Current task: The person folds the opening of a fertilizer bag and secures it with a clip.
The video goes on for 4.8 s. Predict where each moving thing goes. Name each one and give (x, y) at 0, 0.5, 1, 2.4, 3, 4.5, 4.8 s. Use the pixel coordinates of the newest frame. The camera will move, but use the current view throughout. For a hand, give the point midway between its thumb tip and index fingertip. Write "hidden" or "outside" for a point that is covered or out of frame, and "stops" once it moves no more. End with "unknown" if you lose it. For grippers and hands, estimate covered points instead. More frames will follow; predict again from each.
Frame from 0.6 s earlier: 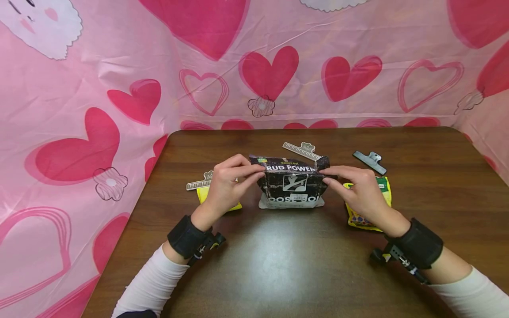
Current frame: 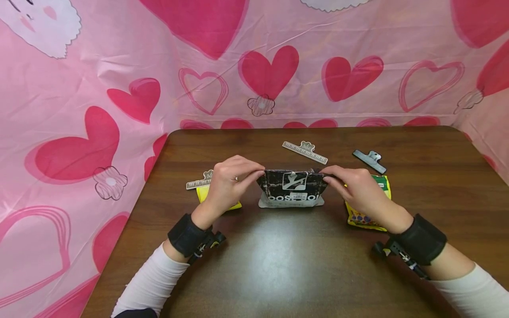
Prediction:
left hand: (261, 172) (261, 172) (269, 173) (278, 177) (278, 176) (272, 174) (271, 175)
right hand: (321, 179) (322, 180) (308, 178) (282, 177) (289, 177) (300, 176) (305, 177)

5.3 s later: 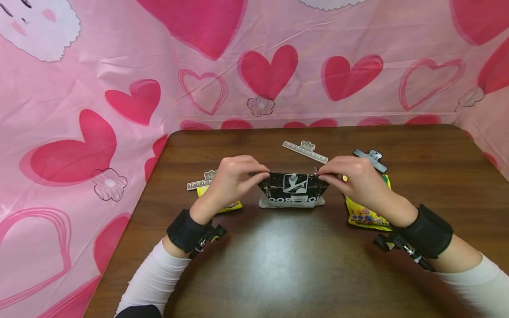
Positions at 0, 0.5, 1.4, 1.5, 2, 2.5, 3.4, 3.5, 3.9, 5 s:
right hand: (317, 177) (318, 177) (328, 178) (328, 177) (328, 177) (324, 154) (301, 140) (301, 140) (304, 145) (305, 148)

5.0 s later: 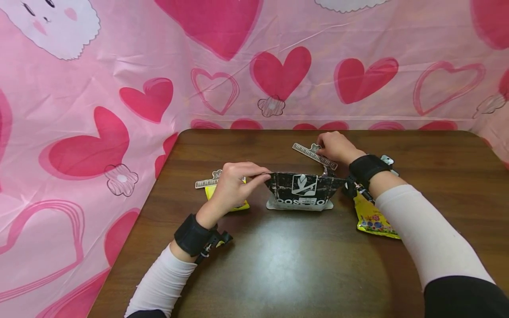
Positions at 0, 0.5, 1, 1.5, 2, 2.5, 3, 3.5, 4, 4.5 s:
white piano-key clip: (315, 155) (315, 156) (318, 151) (323, 150) (332, 151) (332, 160) (327, 168) (318, 174) (311, 175) (308, 176)
right hand: (315, 149) (315, 148) (316, 142) (322, 143) (335, 145) (337, 155) (331, 164) (320, 169) (314, 171) (309, 171)

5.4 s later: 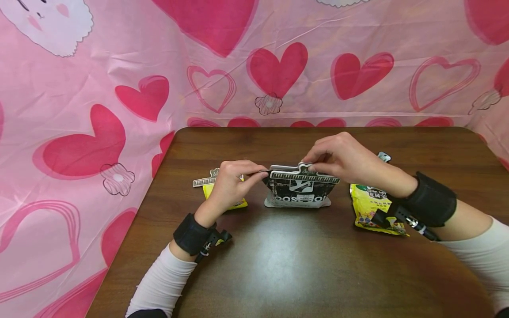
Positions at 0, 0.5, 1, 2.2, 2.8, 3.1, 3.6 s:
black and white fertilizer bag: (299, 191) (299, 191) (298, 191) (299, 188) (298, 187) (292, 186) (287, 180)
white piano-key clip: (303, 173) (303, 174) (302, 174) (305, 170) (303, 168) (296, 166) (288, 155)
left hand: (265, 174) (265, 175) (265, 174) (265, 172) (264, 168) (256, 164) (251, 154)
right hand: (304, 170) (303, 171) (303, 170) (323, 177) (329, 177) (320, 174) (311, 161)

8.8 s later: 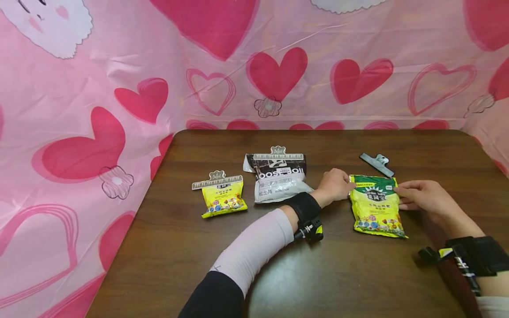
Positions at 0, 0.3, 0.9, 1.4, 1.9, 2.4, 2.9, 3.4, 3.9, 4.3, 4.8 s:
green and yellow fertilizer bag: (376, 206) (375, 204) (364, 188) (351, 180) (346, 183) (345, 185) (345, 185) (345, 186) (345, 187) (344, 188) (343, 192)
left hand: (353, 188) (353, 181) (344, 168) (329, 165) (326, 170) (329, 163) (334, 171) (335, 175) (332, 175) (330, 178) (328, 181)
right hand: (394, 190) (394, 188) (390, 175) (376, 171) (373, 174) (380, 174) (375, 176) (372, 180) (370, 181) (369, 184) (370, 186)

